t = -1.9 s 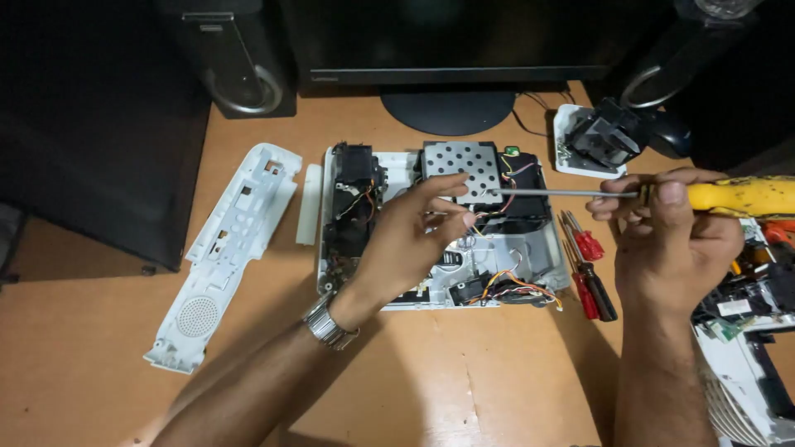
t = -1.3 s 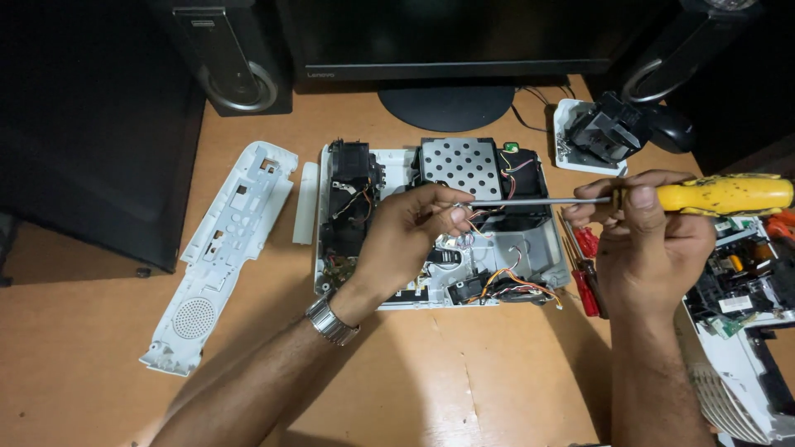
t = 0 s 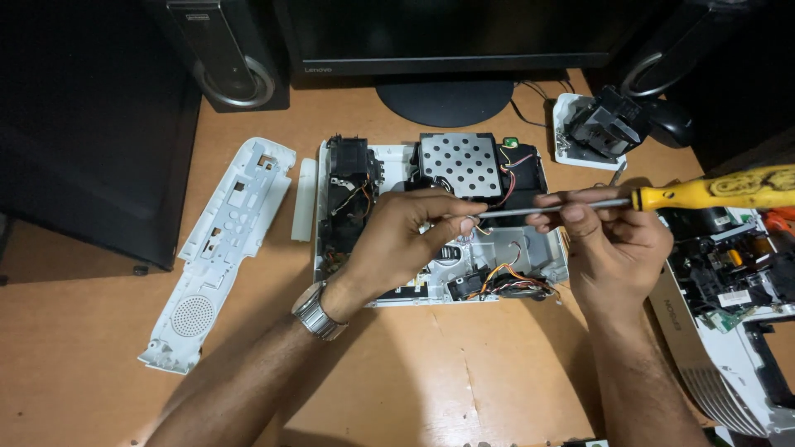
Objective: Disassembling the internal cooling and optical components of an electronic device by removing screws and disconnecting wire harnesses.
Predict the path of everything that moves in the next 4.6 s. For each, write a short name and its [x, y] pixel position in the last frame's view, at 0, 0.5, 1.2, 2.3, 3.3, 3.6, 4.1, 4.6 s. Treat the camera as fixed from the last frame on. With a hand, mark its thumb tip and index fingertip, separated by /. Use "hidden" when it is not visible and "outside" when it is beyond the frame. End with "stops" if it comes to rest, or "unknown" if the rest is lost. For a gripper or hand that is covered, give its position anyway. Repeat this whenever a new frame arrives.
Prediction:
yellow-handled screwdriver: [646, 199] [638, 195] [473, 168] [451, 171] [432, 160] [433, 168] [442, 163] [586, 143]
small metal screw: [470, 217] [463, 212] [401, 229] [395, 230] hidden hidden hidden [407, 148]
left hand: [473, 222]/[486, 207] [464, 203]/[476, 189] [402, 151]/[407, 136] [409, 150]/[416, 136] [383, 130]/[402, 111] [376, 124]/[396, 107] [375, 124]/[392, 110] [390, 131]/[399, 115]
right hand: [568, 203]/[562, 200] [557, 197]/[553, 197] [422, 201]/[431, 198] [409, 207]/[416, 202] [411, 207]/[417, 196] [403, 212]/[416, 207] [397, 210]/[402, 208] [507, 132]/[476, 131]

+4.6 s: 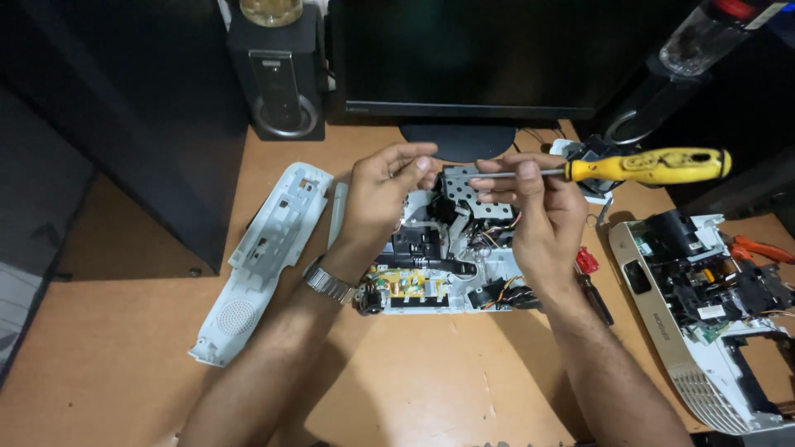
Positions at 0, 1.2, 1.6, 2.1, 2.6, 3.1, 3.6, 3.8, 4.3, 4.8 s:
yellow-handled screwdriver: [590, 169] [589, 149] [518, 100] [434, 115] [431, 118] [415, 128] [411, 118] [423, 123] [414, 132] [412, 134]
small metal screw: [440, 174] [418, 146] [413, 164] hidden hidden hidden hidden hidden hidden hidden
left hand: [427, 159]/[433, 147] [407, 137]/[425, 141] [380, 126]/[385, 114] [381, 130]/[390, 119] [380, 131]/[393, 123] [409, 149]/[399, 124] [433, 120]/[425, 100] [437, 127]/[430, 109] [389, 160]/[390, 133] [366, 204]/[373, 160]
right hand: [531, 160]/[504, 159] [498, 141]/[480, 132] [456, 130]/[449, 126] [403, 150]/[405, 155] [402, 153]/[407, 157] [395, 167]/[399, 171] [406, 169]/[406, 152] [467, 131]/[466, 79] [388, 125]/[415, 92] [405, 122]/[415, 95]

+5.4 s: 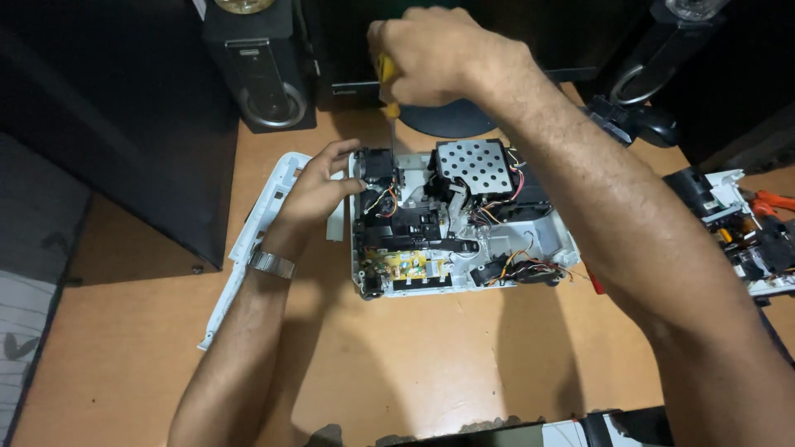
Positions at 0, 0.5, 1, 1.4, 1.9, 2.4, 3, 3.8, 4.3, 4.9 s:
yellow-handled screwdriver: [391, 104] [396, 105] [395, 107] [388, 103] [388, 106] [464, 59] [717, 84] [641, 81] [626, 90] [640, 80]
left hand: [361, 186]/[362, 142] [379, 186]/[365, 143] [378, 187]/[363, 144] [377, 186]/[363, 145] [374, 184]/[360, 142] [368, 168]/[351, 124] [401, 158]/[390, 117] [404, 164]/[398, 130] [405, 164]/[399, 132] [406, 168]/[404, 138]
right hand: [386, 92]/[375, 42] [369, 85]/[413, 78] [398, 110]/[385, 61] [377, 110]/[373, 42] [368, 86]/[388, 58] [457, 48]/[482, 1] [726, 53]/[770, 39] [640, 65]/[667, 46] [627, 77]/[651, 49] [642, 63]/[669, 41]

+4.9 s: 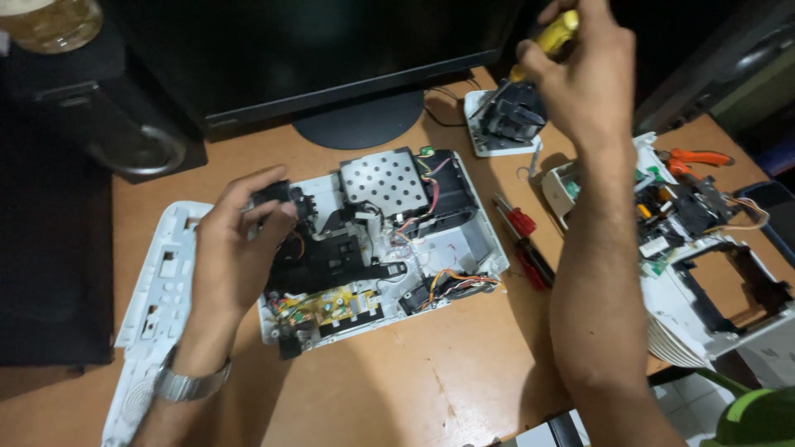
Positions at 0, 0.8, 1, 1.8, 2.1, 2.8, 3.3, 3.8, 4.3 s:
yellow-handled screwdriver: [525, 66] [459, 128] [435, 139] [429, 145] [426, 150] [397, 141] [404, 130] [371, 144] [320, 167]
small metal screw: hidden [322, 206] [331, 211] [324, 216] [326, 217] [314, 212] [313, 214] [283, 225] hidden
left hand: [290, 207]/[282, 172] [342, 230]/[342, 191] [345, 228]/[342, 199] [333, 219]/[335, 234] [333, 220]/[335, 235] [313, 214]/[319, 214] [319, 216]/[320, 211] [279, 204]/[300, 185] [290, 223]/[320, 202]
right hand: [525, 47]/[544, 21] [465, 90]/[509, 59] [435, 106]/[481, 73] [425, 115]/[470, 78] [420, 121]/[468, 83] [373, 112]/[437, 66] [408, 86]/[460, 59] [363, 116]/[408, 78] [301, 163]/[330, 118]

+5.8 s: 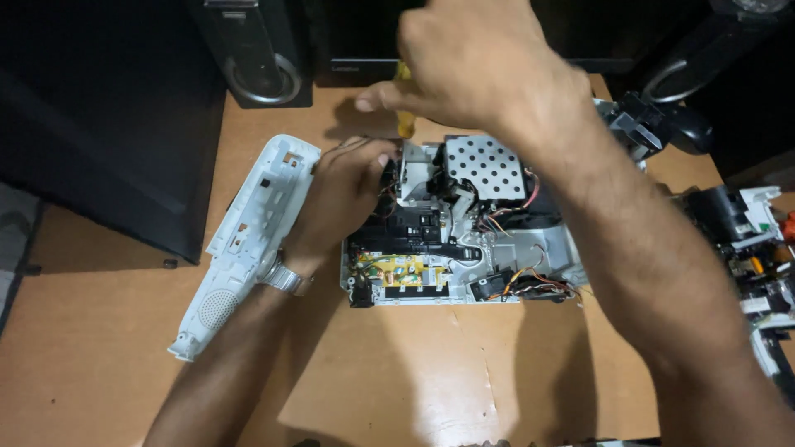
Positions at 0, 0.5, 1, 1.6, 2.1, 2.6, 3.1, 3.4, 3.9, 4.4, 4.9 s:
yellow-handled screwdriver: [405, 114] [417, 108] [398, 117] [412, 118] [406, 120] [406, 123] [400, 118] [407, 120] [760, 44] [761, 117] [692, 85]
left hand: [381, 154]/[400, 155] [372, 152]/[391, 146] [379, 162]/[395, 159] [373, 160]/[389, 156] [373, 161]/[390, 157] [372, 164]/[391, 158] [374, 160]/[367, 172] [368, 157]/[371, 168] [379, 158]/[396, 149] [435, 176]/[453, 173] [435, 179]/[456, 175]
right hand: [362, 104]/[444, 70] [410, 85]/[439, 67] [361, 111]/[402, 83] [382, 107]/[447, 82] [403, 107]/[406, 87] [387, 101]/[427, 77] [398, 137]/[393, 76] [405, 75]/[428, 52] [786, 14]/outside outside [694, 59]/[732, 47]

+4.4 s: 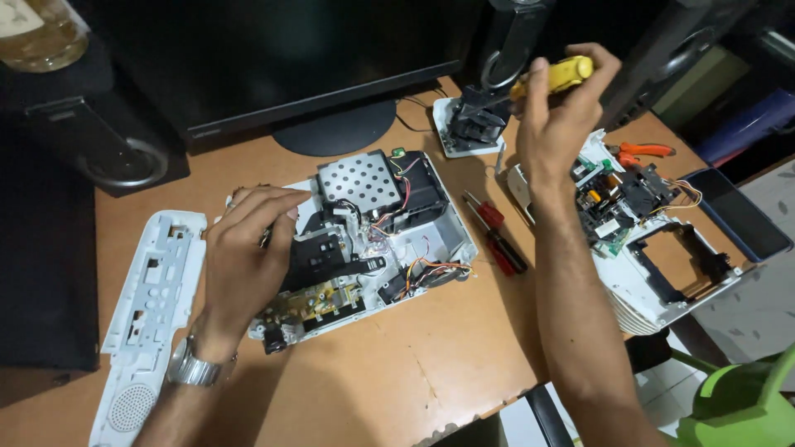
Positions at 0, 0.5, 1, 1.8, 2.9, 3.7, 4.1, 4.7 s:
yellow-handled screwdriver: [528, 87] [480, 75] [470, 76] [472, 78] [435, 106] [421, 124] [403, 127] [387, 147]
small metal screw: hidden hidden hidden hidden [319, 194] [315, 209] [315, 212] [324, 223]
left hand: [289, 207]/[308, 199] [285, 210]/[307, 200] [281, 210]/[299, 198] [282, 209]/[299, 199] [319, 214]/[318, 190] [321, 212]/[328, 205] [321, 212]/[328, 206] [328, 226]/[335, 219]
right hand: [542, 61]/[569, 55] [473, 55]/[492, 40] [465, 54]/[485, 39] [471, 51]/[488, 39] [454, 50]/[462, 47] [442, 76]/[459, 52] [409, 83]/[433, 56] [398, 149]/[406, 86]

